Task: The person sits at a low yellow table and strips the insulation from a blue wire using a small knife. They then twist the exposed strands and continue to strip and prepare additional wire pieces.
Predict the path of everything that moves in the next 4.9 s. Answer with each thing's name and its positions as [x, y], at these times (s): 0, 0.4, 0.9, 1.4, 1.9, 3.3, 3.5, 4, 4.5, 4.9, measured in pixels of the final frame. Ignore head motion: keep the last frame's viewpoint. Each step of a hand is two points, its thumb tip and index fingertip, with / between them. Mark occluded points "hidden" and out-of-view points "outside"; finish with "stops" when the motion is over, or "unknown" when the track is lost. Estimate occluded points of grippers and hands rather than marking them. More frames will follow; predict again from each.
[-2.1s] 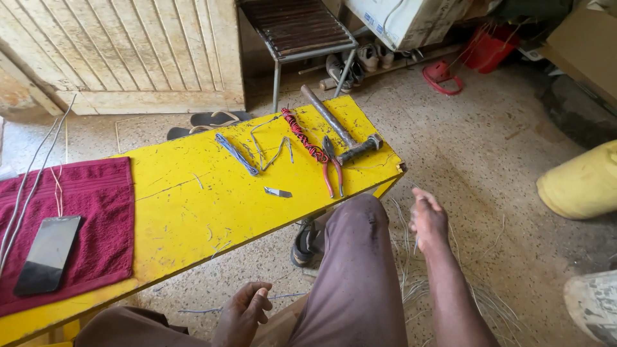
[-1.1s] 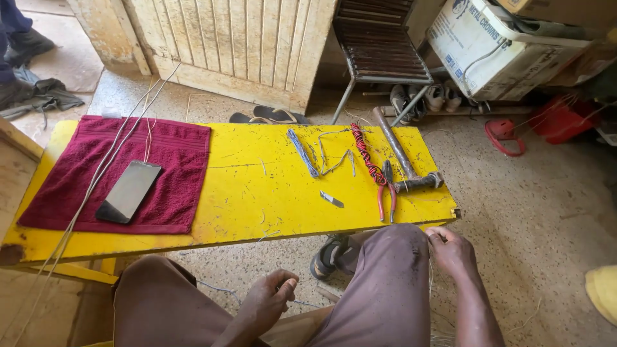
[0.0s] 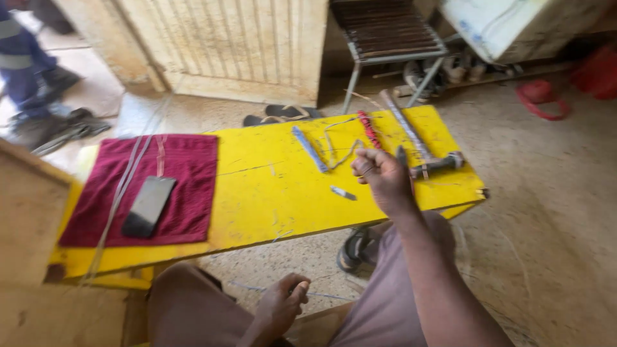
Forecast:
twisted blue and grey wire: [333, 165] [335, 167] [309, 225] [286, 305] [303, 273] [242, 274] [243, 273] [272, 308] [275, 312] [265, 287]
left hand: [304, 281]/[310, 286] [304, 279]/[309, 285] [259, 246]/[270, 234] [263, 259]/[273, 251] [298, 277]/[299, 271] [1, 304]/[29, 280] outside/[8, 297] [128, 286]/[137, 262] [132, 286]/[138, 277] [143, 292]/[141, 267]
right hand: [358, 160]/[356, 153] [330, 167]/[334, 146] [314, 269]/[296, 255] [295, 320]/[291, 310] [305, 256]/[306, 264] [368, 216]/[350, 236] [404, 205]/[384, 213] [394, 210]/[375, 202] [380, 217]/[379, 208] [364, 242]/[356, 237]

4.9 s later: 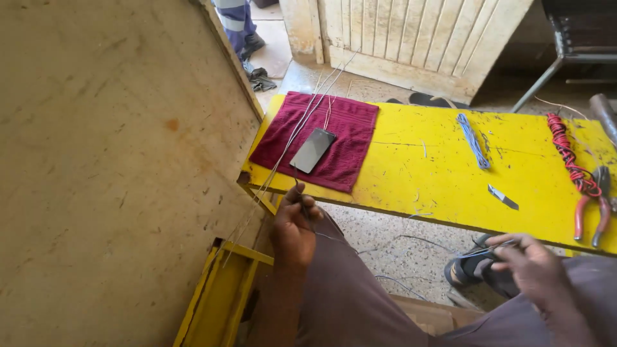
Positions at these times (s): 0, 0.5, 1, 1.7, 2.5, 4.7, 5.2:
twisted blue and grey wire: [386, 246] [388, 270] [435, 264] [430, 274] [466, 268] outside outside
left hand: [298, 206]/[302, 187] [338, 214]/[344, 206] [424, 268]/[431, 267] [423, 272]/[425, 284] [446, 286]/[435, 309] outside [508, 299]/[509, 278]
right hand: [500, 249]/[491, 241] [461, 266]/[471, 279] [447, 252]/[432, 262] [438, 251]/[433, 275] [497, 231]/[481, 249] unknown

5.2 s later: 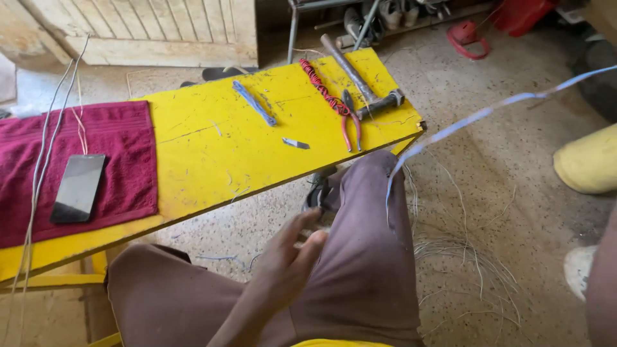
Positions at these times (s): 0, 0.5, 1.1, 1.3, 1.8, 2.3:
twisted blue and grey wire: [459, 158] [454, 122] [384, 179] [406, 163] [425, 193] [505, 130]
left hand: [322, 236]/[320, 215] [372, 226]/[385, 232] [366, 244]/[384, 243] [346, 256]/[362, 246] [374, 296]/[358, 326] [311, 340]/outside

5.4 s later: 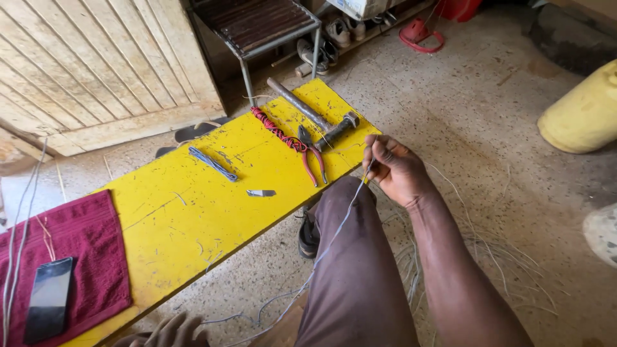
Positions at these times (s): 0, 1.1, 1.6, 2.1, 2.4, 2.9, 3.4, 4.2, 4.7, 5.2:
twisted blue and grey wire: [323, 253] [275, 267] [270, 292] [256, 298] [271, 301] [275, 325] [288, 293] [289, 265] [277, 267] [267, 268]
left hand: [207, 318]/[204, 307] [270, 219]/[278, 212] [268, 252]/[275, 244] [243, 240]/[257, 238] [239, 242]/[249, 241] [238, 244]/[241, 247] [218, 251]/[227, 257] [283, 274]/[279, 247] [272, 269]/[277, 261] [269, 255]/[276, 260]
right hand: [375, 146]/[365, 141] [289, 228]/[277, 222] [283, 249]/[277, 247] [275, 255]/[270, 249] [280, 245]/[276, 234] [270, 254]/[269, 246] [281, 239]/[282, 228] [294, 228]/[296, 221] [294, 231]/[296, 223] [279, 258]/[284, 247]

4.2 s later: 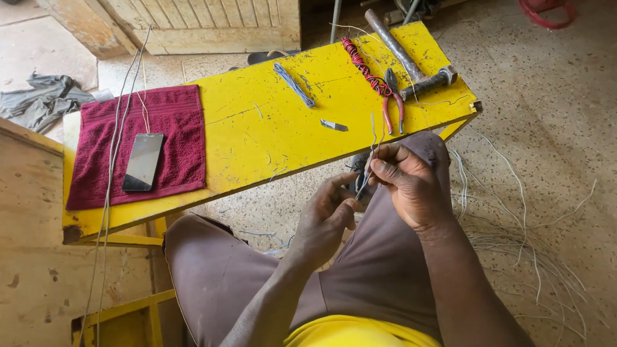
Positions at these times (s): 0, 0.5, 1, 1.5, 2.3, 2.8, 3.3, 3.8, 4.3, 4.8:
twisted blue and grey wire: [359, 196] [347, 194] [341, 190] [339, 189] [337, 201] [333, 208] [338, 190] [336, 197] [336, 196] [330, 197]
left hand: [352, 201]/[353, 177] [343, 194]/[347, 189] [342, 181]/[345, 188] [332, 191]/[335, 194] [324, 195]/[329, 199] [329, 203]/[326, 202] [333, 200]/[337, 202] [329, 205]/[327, 198] [330, 203]/[332, 205] [321, 197]/[322, 200]
right hand: [373, 163]/[377, 157] [373, 165]/[376, 159] [363, 179]/[370, 172] [361, 164]/[358, 160] [343, 183]/[340, 178] [342, 188]/[341, 177] [353, 173]/[349, 157] [360, 165]/[364, 146] [360, 164]/[363, 146] [347, 180]/[345, 161]

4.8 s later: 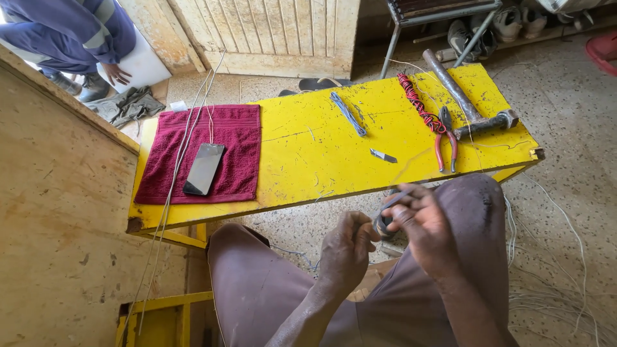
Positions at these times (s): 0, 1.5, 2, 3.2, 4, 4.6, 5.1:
twisted blue and grey wire: [378, 227] [371, 236] [372, 231] [328, 207] [330, 210] [336, 218] [329, 218]
left hand: [370, 225]/[370, 229] [369, 230]/[369, 231] [371, 231]/[374, 242] [320, 215]/[330, 220] [331, 215]/[329, 211] [335, 208]/[326, 206] [330, 202]/[320, 209]
right hand: [397, 212]/[397, 193] [384, 210]/[397, 206] [369, 216]/[373, 219] [302, 304]/[303, 237] [362, 218]/[358, 214] [333, 230]/[338, 224] [332, 227]/[331, 222]

